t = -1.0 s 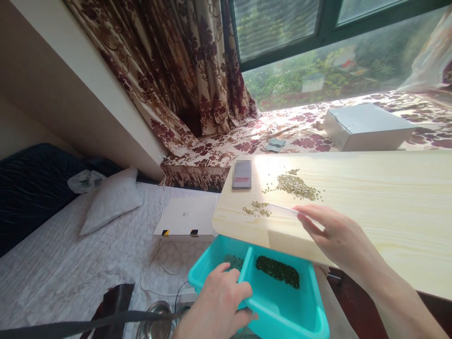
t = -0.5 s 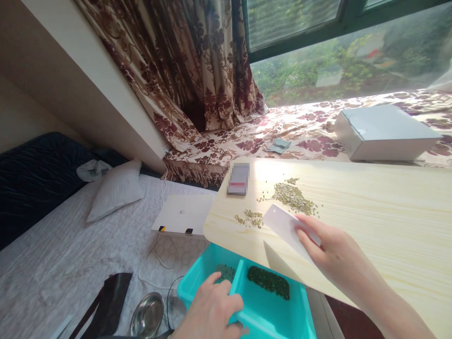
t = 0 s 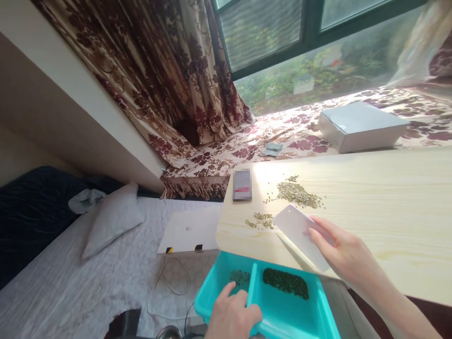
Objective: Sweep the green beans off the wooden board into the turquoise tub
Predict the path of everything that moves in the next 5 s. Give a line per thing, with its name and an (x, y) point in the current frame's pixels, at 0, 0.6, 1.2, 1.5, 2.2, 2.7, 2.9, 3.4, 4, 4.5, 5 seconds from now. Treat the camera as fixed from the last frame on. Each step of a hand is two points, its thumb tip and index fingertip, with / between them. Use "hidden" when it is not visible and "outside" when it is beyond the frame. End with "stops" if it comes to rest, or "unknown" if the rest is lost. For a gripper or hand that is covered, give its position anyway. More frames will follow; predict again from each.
turquoise divided plastic tub: (266, 298) (267, 305) (257, 299) (258, 299) (253, 295) (252, 292) (251, 293) (250, 291) (249, 292) (247, 291) (243, 290)
white plastic scraper card: (300, 234) (298, 238) (290, 227) (287, 227) (284, 233) (283, 231) (280, 233) (286, 240) (285, 239) (280, 237) (266, 227)
left hand: outside/(252, 323) outside/(255, 324) (258, 332)/(247, 322) (258, 331)/(249, 321) (249, 319)/(246, 315) (246, 316)/(245, 312) (246, 316)/(245, 312) (245, 315)/(243, 311) (244, 315)/(243, 310) (242, 315)/(242, 311) (239, 312)/(238, 310)
right hand: (311, 228)/(303, 221) (307, 227)/(300, 220) (297, 226)/(289, 220) (296, 226)/(287, 220) (296, 233)/(285, 229) (294, 229)/(285, 227) (290, 232)/(280, 230) (298, 238)/(287, 234) (294, 237)/(286, 235) (290, 235)/(281, 233) (274, 227)/(265, 225)

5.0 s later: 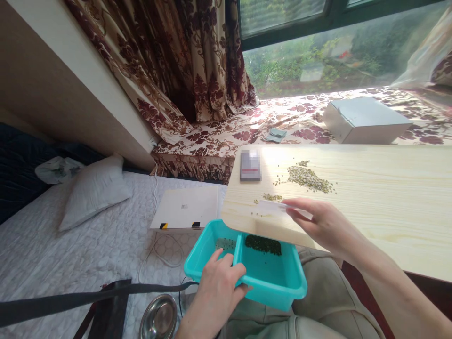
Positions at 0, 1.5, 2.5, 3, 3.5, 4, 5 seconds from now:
white plastic scraper card: (279, 207) (280, 209) (279, 209) (289, 213) (286, 216) (290, 219) (285, 216)
right hand: (290, 208)/(277, 205) (294, 207)/(280, 206) (297, 210)/(284, 210) (302, 214)/(290, 213) (299, 215)/(286, 214) (304, 219)/(294, 217) (298, 217)/(286, 214)

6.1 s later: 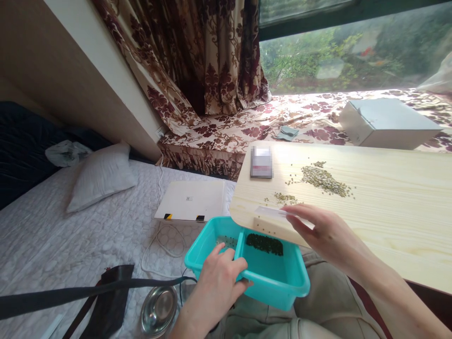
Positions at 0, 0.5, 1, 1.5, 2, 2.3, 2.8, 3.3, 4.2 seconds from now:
white plastic scraper card: (277, 216) (276, 217) (284, 234) (302, 217) (298, 214) (297, 215) (305, 224) (300, 223) (296, 221)
left hand: (245, 281)/(242, 277) (243, 279)/(243, 274) (244, 278)/(243, 276) (248, 283)/(246, 278) (250, 283)/(247, 279) stops
right hand: (291, 213)/(277, 212) (289, 213)/(277, 213) (302, 230)/(288, 233) (320, 220)/(305, 212) (312, 214)/(299, 210) (311, 216)/(298, 211) (325, 225)/(311, 219) (316, 224)/(302, 217) (309, 221)/(297, 217)

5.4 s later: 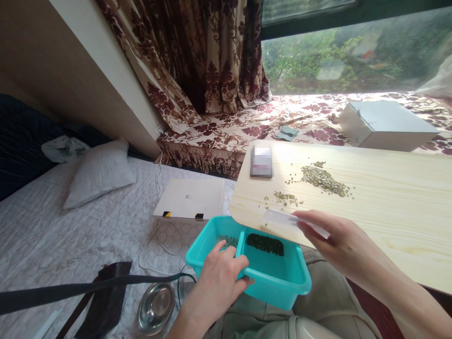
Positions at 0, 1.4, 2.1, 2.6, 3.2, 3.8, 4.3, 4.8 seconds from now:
white plastic scraper card: (288, 221) (290, 209) (286, 217) (278, 218) (292, 204) (281, 202) (276, 207) (279, 209)
small cluster of green beans: (285, 199) (284, 195) (285, 197) (285, 197) (274, 201) (266, 204) (282, 194) (284, 195)
right hand: (302, 220)/(289, 217) (304, 210)/(293, 206) (299, 215)/(290, 213) (292, 216)/(281, 216) (306, 203)/(296, 198) (292, 199)/(285, 195) (288, 205)/(278, 202) (292, 208)/(281, 206)

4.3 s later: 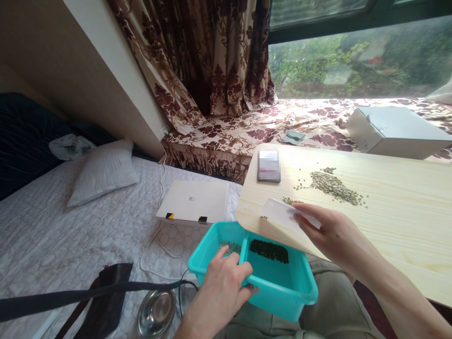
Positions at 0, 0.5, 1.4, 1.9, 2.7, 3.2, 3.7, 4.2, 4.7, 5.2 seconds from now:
turquoise divided plastic tub: (253, 268) (251, 267) (239, 259) (235, 258) (260, 274) (260, 273) (257, 271) (257, 271) (253, 268) (244, 264)
white plastic scraper card: (285, 214) (288, 217) (279, 220) (264, 219) (300, 226) (293, 221) (297, 225) (293, 225) (289, 225) (265, 224)
left hand: (252, 288)/(248, 280) (249, 285)/(246, 281) (235, 275)/(234, 275) (233, 273)/(232, 270) (259, 297)/(251, 286) (257, 294)/(251, 285) (255, 291)/(250, 283) (257, 290)/(250, 283) (252, 287)/(247, 279) (243, 281)/(238, 276)
right hand: (298, 213)/(287, 209) (302, 216)/(290, 213) (293, 219)/(282, 216) (276, 216)/(267, 215) (314, 222)/(302, 216) (304, 217)/(294, 212) (312, 223)/(301, 218) (306, 219)/(295, 215) (302, 223)/(291, 219) (279, 219)/(267, 219)

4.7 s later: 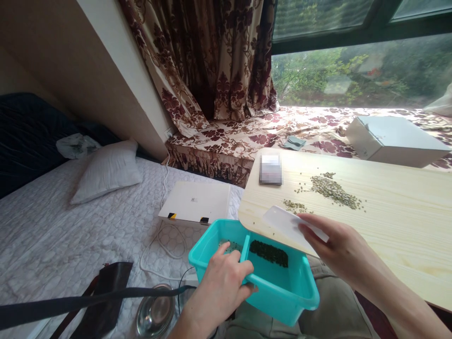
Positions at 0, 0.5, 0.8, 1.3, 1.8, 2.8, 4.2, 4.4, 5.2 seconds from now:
turquoise divided plastic tub: (254, 268) (245, 264) (243, 265) (295, 284) (294, 284) (269, 277) (258, 277) (265, 278) (276, 282)
white plastic scraper card: (290, 226) (267, 224) (276, 240) (314, 226) (289, 220) (318, 224) (257, 199) (275, 212) (325, 221)
small cluster of green beans: (295, 205) (295, 205) (295, 205) (295, 205) (295, 205) (295, 205) hidden (295, 218) (303, 214)
left hand: (253, 287)/(248, 279) (244, 281)/(239, 276) (243, 286)/(238, 278) (296, 327)/(283, 301) (292, 321)/(284, 300) (267, 310)/(257, 293) (256, 294)/(250, 287) (262, 296)/(256, 286) (273, 301)/(265, 289)
right hand: (303, 224)/(292, 221) (281, 220)/(269, 220) (294, 237)/(280, 238) (328, 226)/(315, 218) (301, 217)/(289, 212) (333, 221)/(322, 214) (272, 195)/(260, 199) (294, 204)/(281, 209) (344, 222)/(328, 219)

